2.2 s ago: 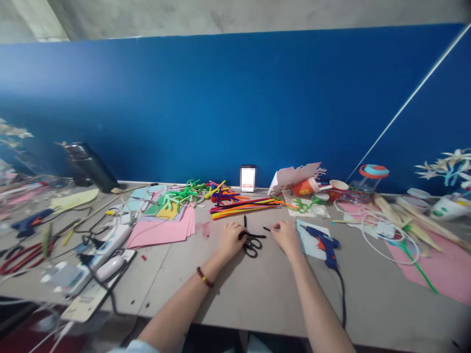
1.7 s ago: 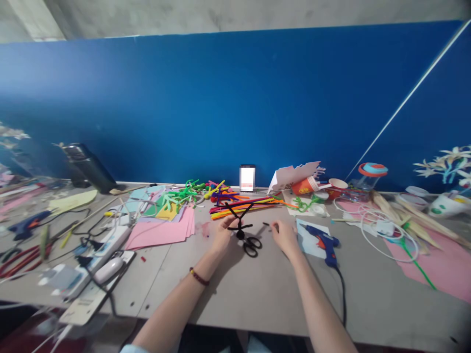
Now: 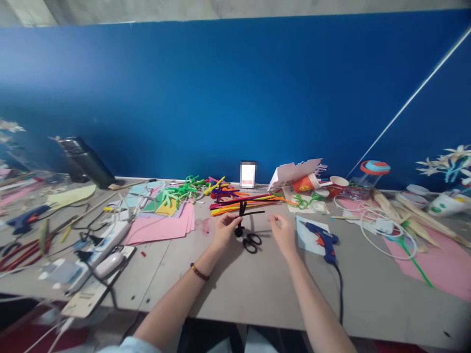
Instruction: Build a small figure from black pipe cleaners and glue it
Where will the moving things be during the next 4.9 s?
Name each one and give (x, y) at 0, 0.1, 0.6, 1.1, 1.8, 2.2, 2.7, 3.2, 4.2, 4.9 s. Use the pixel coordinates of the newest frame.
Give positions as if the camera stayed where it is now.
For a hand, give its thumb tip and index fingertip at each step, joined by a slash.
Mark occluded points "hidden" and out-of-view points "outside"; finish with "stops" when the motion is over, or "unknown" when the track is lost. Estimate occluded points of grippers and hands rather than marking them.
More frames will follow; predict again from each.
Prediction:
black pipe cleaner figure: (241, 220) (240, 220) (246, 224) (249, 227) (248, 227) (247, 228) (249, 227) (251, 225) (249, 234) (249, 228)
short black pipe cleaner: (251, 213) (252, 213) (255, 224) (254, 224) (255, 228) (255, 233) (255, 232) hidden hidden (261, 239)
left hand: (241, 218)/(238, 218) (241, 218)/(238, 217) (245, 226)/(247, 224) (248, 223)/(249, 224) (248, 225)/(247, 217) (248, 226)/(244, 216) (248, 225)/(244, 219) (248, 231)/(251, 224) (253, 235)/(256, 235) (248, 229)/(249, 230)
right hand: (271, 216)/(268, 221) (273, 217)/(270, 218) (256, 226)/(250, 219) (252, 227)/(251, 224) (251, 227)/(250, 223) (250, 227)/(250, 225) (250, 225)/(250, 227) (252, 222)/(255, 225) (251, 231)/(250, 231) (251, 224)/(254, 228)

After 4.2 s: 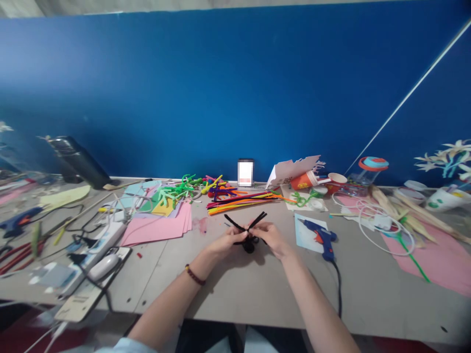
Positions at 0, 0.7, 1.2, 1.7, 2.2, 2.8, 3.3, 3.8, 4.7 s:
black pipe cleaner figure: (247, 232) (246, 227) (247, 227) (245, 227) (245, 229) (242, 233) (244, 232) (244, 225) (243, 224)
short black pipe cleaner: hidden (259, 238) (258, 238) (256, 237) hidden hidden hidden (252, 225) (252, 223)
left hand: (250, 234)/(253, 234) (245, 228)/(246, 229) (247, 227)/(248, 228) (247, 224)/(245, 230) (247, 224)/(245, 230) (246, 227)/(244, 234) (245, 226)/(246, 231) (246, 227)/(246, 224) (242, 225)/(244, 224)

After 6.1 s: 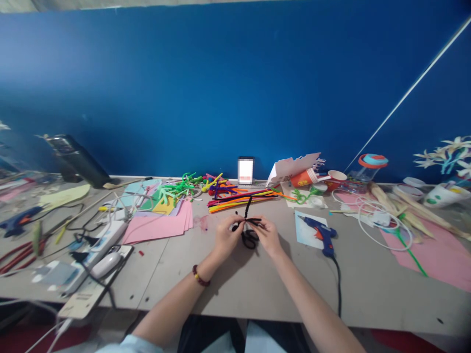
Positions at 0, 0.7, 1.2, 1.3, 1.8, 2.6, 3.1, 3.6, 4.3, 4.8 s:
black pipe cleaner figure: (244, 222) (251, 231) (252, 236) (252, 236) (247, 222) (245, 223) (244, 225) (245, 235) (244, 242) (237, 226)
left hand: (243, 222)/(245, 221) (256, 230)/(252, 231) (257, 238)/(255, 239) (257, 238)/(254, 238) (241, 224)/(240, 210) (244, 225)/(248, 221) (246, 220)/(246, 226) (250, 232)/(247, 237) (249, 242)/(246, 246) (238, 220)/(236, 223)
right hand: (249, 222)/(246, 222) (255, 224)/(252, 227) (257, 232)/(258, 235) (257, 232)/(257, 235) (255, 218)/(256, 219) (249, 222)/(250, 223) (248, 223)/(249, 222) (250, 234)/(252, 236) (249, 232)/(251, 236) (247, 226)/(242, 228)

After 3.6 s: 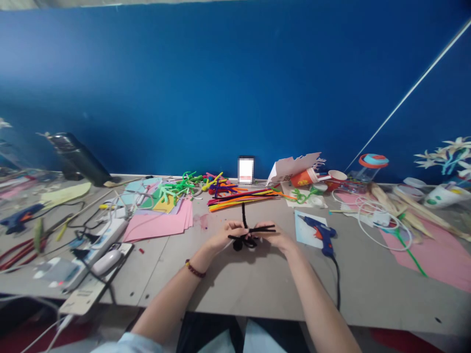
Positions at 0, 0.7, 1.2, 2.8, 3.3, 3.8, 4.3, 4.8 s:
black pipe cleaner figure: (245, 233) (244, 240) (236, 224) (234, 223) (239, 237) (235, 231) (234, 223) (237, 240)
left hand: (250, 230)/(247, 235) (249, 240)/(246, 245) (238, 219)/(236, 222) (236, 216)/(235, 219) (242, 235)/(239, 236) (239, 229)/(234, 232) (237, 216)/(232, 221) (240, 240)/(240, 241)
right hand: (250, 233)/(252, 235) (249, 231)/(251, 234) (247, 225)/(241, 227) (248, 225)/(242, 226) (251, 226)/(247, 228) (248, 224)/(245, 227) (248, 225)/(244, 226) (249, 232)/(249, 235)

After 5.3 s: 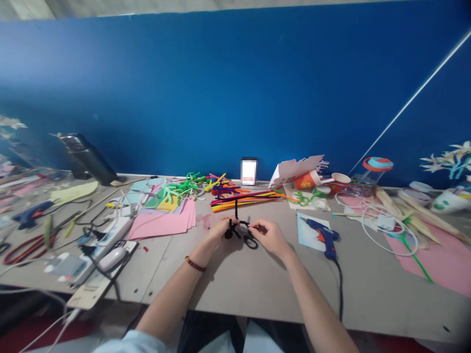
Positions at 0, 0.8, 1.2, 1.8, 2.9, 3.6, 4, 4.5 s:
black pipe cleaner figure: (235, 227) (239, 235) (240, 241) (240, 229) (241, 241) (240, 227) (243, 231) (245, 232)
left hand: (240, 222)/(237, 227) (243, 232)/(243, 234) (243, 243)/(243, 246) (243, 223)/(243, 226) (245, 242)/(244, 246) unknown
right hand: (250, 228)/(250, 231) (255, 229)/(251, 230) (254, 235)/(254, 236) (251, 227)/(249, 227) (252, 236)/(252, 236) (254, 222)/(252, 222) (255, 220)/(253, 219) (254, 223)/(252, 224)

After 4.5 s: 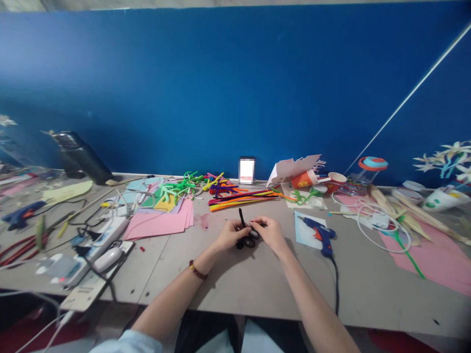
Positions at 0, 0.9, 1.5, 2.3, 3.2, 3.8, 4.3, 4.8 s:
left hand: (254, 229)/(251, 231) (249, 222)/(247, 225) (248, 218)/(245, 225) (246, 229)/(244, 234) (249, 225)/(246, 231) (247, 220)/(245, 227) (245, 224)/(244, 229) (232, 210)/(236, 209)

